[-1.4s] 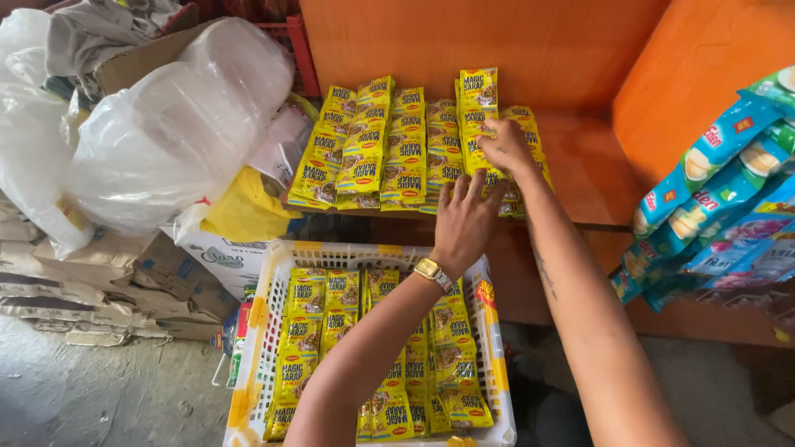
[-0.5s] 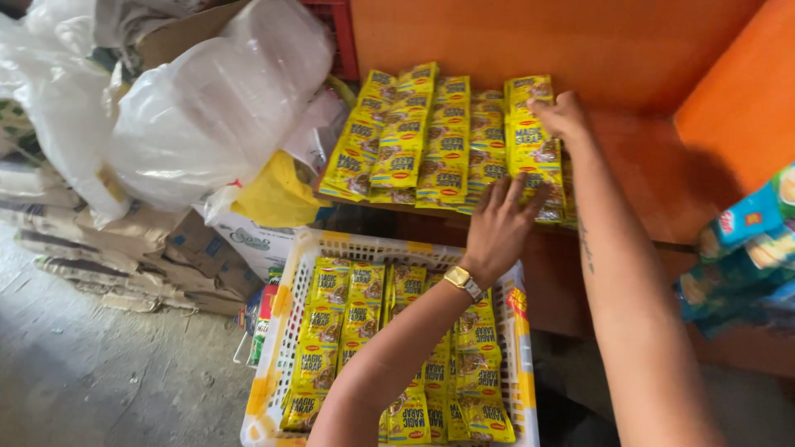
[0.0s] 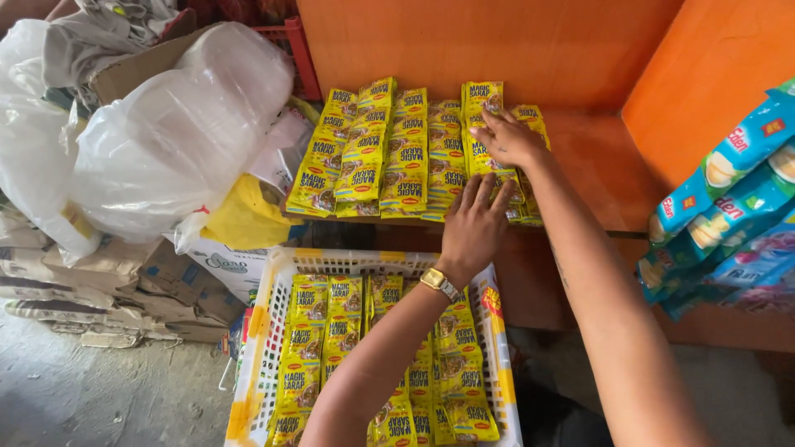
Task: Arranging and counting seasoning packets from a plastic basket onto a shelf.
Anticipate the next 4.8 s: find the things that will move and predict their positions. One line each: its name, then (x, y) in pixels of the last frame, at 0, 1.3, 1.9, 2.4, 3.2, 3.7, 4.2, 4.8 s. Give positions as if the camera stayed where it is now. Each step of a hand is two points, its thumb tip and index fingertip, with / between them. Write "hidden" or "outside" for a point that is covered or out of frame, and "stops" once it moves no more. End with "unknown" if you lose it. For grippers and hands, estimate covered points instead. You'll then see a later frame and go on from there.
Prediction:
yellow Magic Sarap sachet strip: (395, 410) (411, 352) (407, 334) (401, 357) (437, 327) (421, 322) (407, 326) (432, 311)
left hand: (503, 213)/(509, 178) (409, 332)/(397, 336) (375, 293)/(390, 286) (374, 281)/(379, 278) (402, 308)/(409, 306) (405, 297)/(406, 288) (406, 296)/(390, 302) (420, 306)/(396, 275)
right hand: (473, 131)/(487, 107) (422, 347)/(422, 317) (438, 319)/(430, 307) (450, 396)/(449, 388) (450, 301)/(460, 304) (443, 298)/(446, 294) (415, 317)/(410, 289) (443, 288)/(448, 291)

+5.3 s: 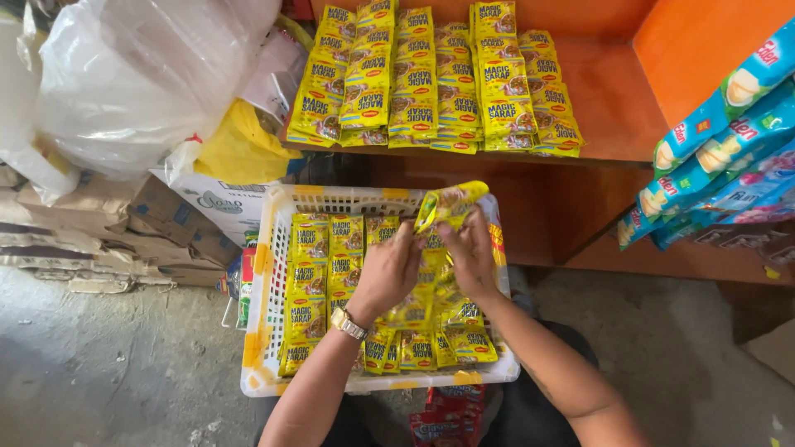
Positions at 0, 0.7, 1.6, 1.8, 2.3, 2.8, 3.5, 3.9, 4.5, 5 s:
yellow Magic Sarap sachet strip: (437, 242) (466, 278) (403, 241) (441, 262) (438, 261) (428, 259) (431, 252) (446, 254) (460, 249) (465, 260)
left hand: (420, 245)/(414, 227) (413, 246)/(410, 229) (353, 221)/(348, 204) (396, 238)/(401, 216) (417, 258)/(421, 221) (390, 232)/(396, 214) (403, 243)/(401, 200) (401, 243)/(401, 218) (370, 246)/(382, 235) (437, 299)/(445, 259)
right hand: (443, 227)/(447, 214) (447, 241)/(451, 213) (410, 272)/(424, 228) (450, 232)/(432, 212) (432, 259)/(438, 228) (450, 222)/(432, 207) (442, 249)/(430, 223) (465, 253)/(454, 217) (496, 247)/(480, 206) (486, 237)/(465, 215)

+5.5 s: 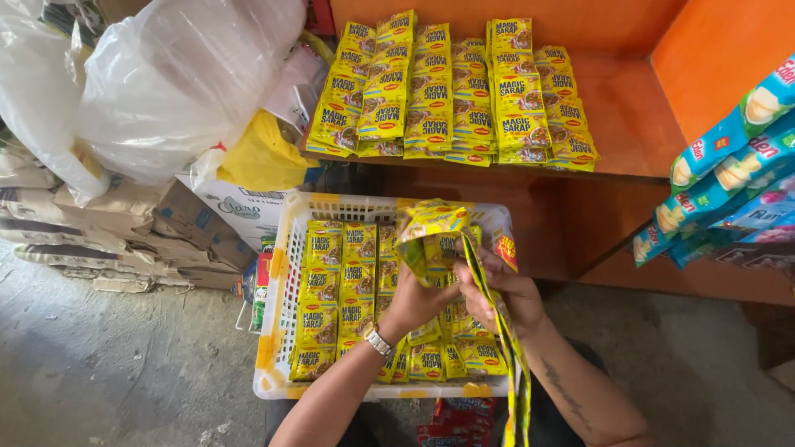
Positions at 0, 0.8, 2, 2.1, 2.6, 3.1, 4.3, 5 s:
yellow Magic Sarap sachet strip: (460, 255) (495, 245) (500, 253) (511, 247) (411, 260) (454, 288) (430, 250) (417, 254)
left hand: (467, 285)/(459, 256) (399, 285)/(421, 260) (484, 307)/(488, 280) (491, 312)/(497, 276) (387, 243)/(390, 203) (426, 269)/(438, 219) (376, 232)/(348, 190) (354, 226)/(370, 209)
right hand: (491, 275)/(461, 249) (557, 254)/(525, 226) (520, 231)/(543, 202) (534, 232)/(567, 205) (493, 260)/(482, 244) (445, 278)/(435, 260) (470, 280)/(445, 246) (454, 281)/(435, 256)

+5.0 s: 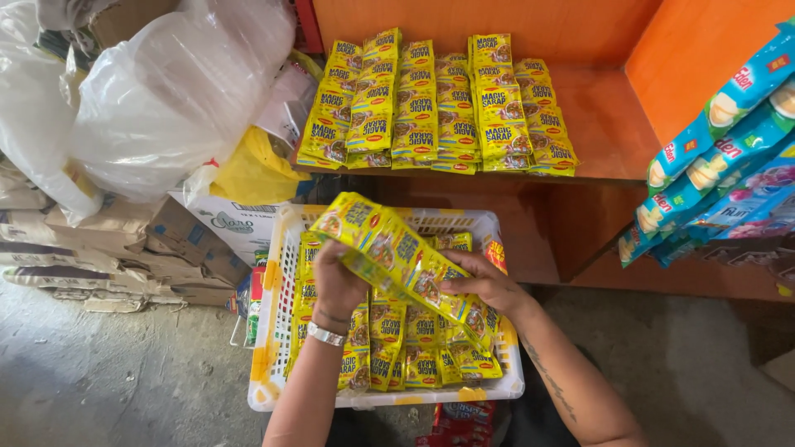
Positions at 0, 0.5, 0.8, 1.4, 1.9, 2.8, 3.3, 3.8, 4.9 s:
yellow Magic Sarap sachet strip: (404, 261) (397, 286) (390, 270) (426, 276) (610, 155) (537, 98) (546, 115) stops
yellow Magic Sarap sachet strip: (388, 323) (388, 323) (388, 323) (388, 323) (388, 323) (388, 323) (388, 323) (388, 323) (450, 250)
left hand: (344, 238)/(360, 221) (330, 245)/(364, 210) (380, 252)/(374, 225) (424, 256)/(433, 206) (514, 147)/(509, 117) (534, 169)/(542, 131) (488, 202)/(483, 182) (411, 262)/(406, 252) (449, 282)/(451, 248)
right hand: (442, 287)/(424, 264) (410, 306)/(396, 280) (415, 296)/(408, 265) (428, 304)/(423, 252) (602, 172)/(624, 118) (528, 97)/(548, 74) (529, 126)/(534, 99) (426, 256)/(419, 249) (482, 218)/(484, 206)

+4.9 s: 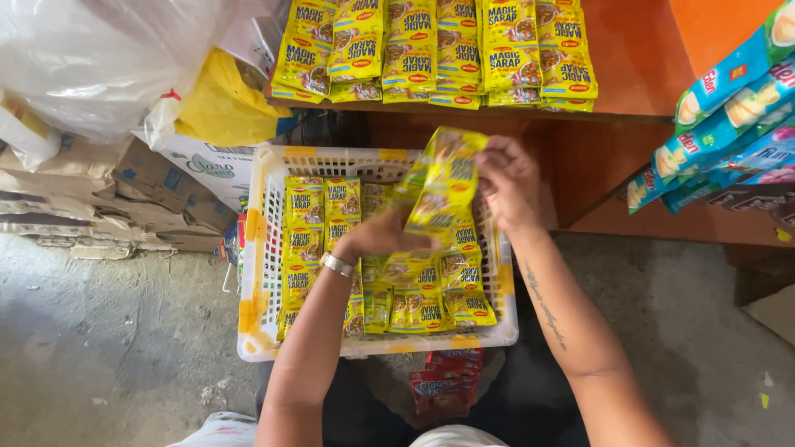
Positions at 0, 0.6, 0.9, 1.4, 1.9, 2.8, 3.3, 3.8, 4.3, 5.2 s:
yellow Magic Sarap sachet strip: (441, 199) (435, 224) (429, 212) (392, 200) (433, 190) (487, 172) (427, 202) (423, 201) (446, 202) (448, 216)
left hand: (440, 233)/(444, 194) (414, 185)/(421, 174) (444, 220)/(446, 207) (371, 157)/(365, 144) (433, 201)/(432, 184) (435, 221)/(427, 203) (419, 181)/(407, 167) (414, 178)/(394, 167) (418, 202)/(420, 154) (412, 194)/(418, 162)
right hand: (480, 159)/(484, 146) (446, 194)/(434, 177) (470, 165)/(448, 162) (409, 229)/(399, 217) (479, 158)/(467, 158) (560, 132)/(553, 127) (445, 183)/(445, 174) (427, 196)/(425, 175) (444, 184)/(445, 176) (445, 202)/(453, 175)

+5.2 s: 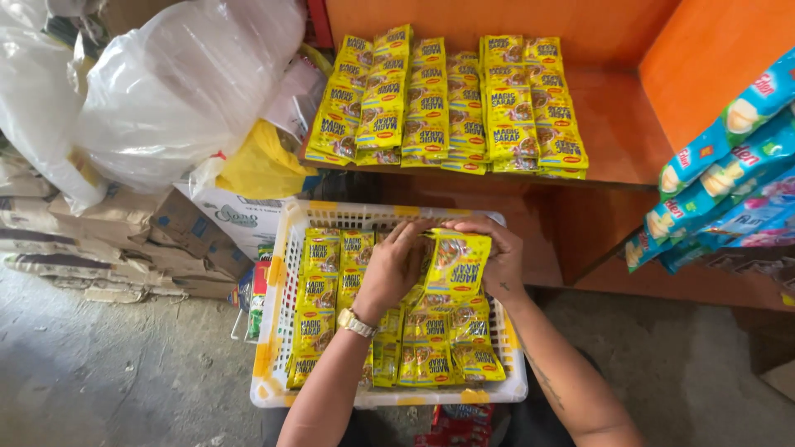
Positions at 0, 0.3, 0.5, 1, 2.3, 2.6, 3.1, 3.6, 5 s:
yellow Magic Sarap sachet strip: (453, 264) (439, 265) (452, 265) (447, 263) (452, 246) (459, 273) (442, 269) (455, 275) (416, 255)
left hand: (420, 246)/(427, 217) (410, 241)/(423, 226) (418, 253)/(422, 216) (418, 248)/(425, 231) (431, 251)/(419, 224) (422, 258)/(427, 222) (413, 247)/(418, 226) (431, 257)/(436, 218) (385, 240)/(405, 228)
right hand: (450, 253)/(457, 229) (439, 253)/(442, 227) (459, 246)/(467, 231) (452, 253)/(447, 234) (438, 256)/(442, 207) (438, 257)/(429, 234) (435, 257)/(430, 229) (449, 251)/(469, 230) (447, 253)/(426, 219)

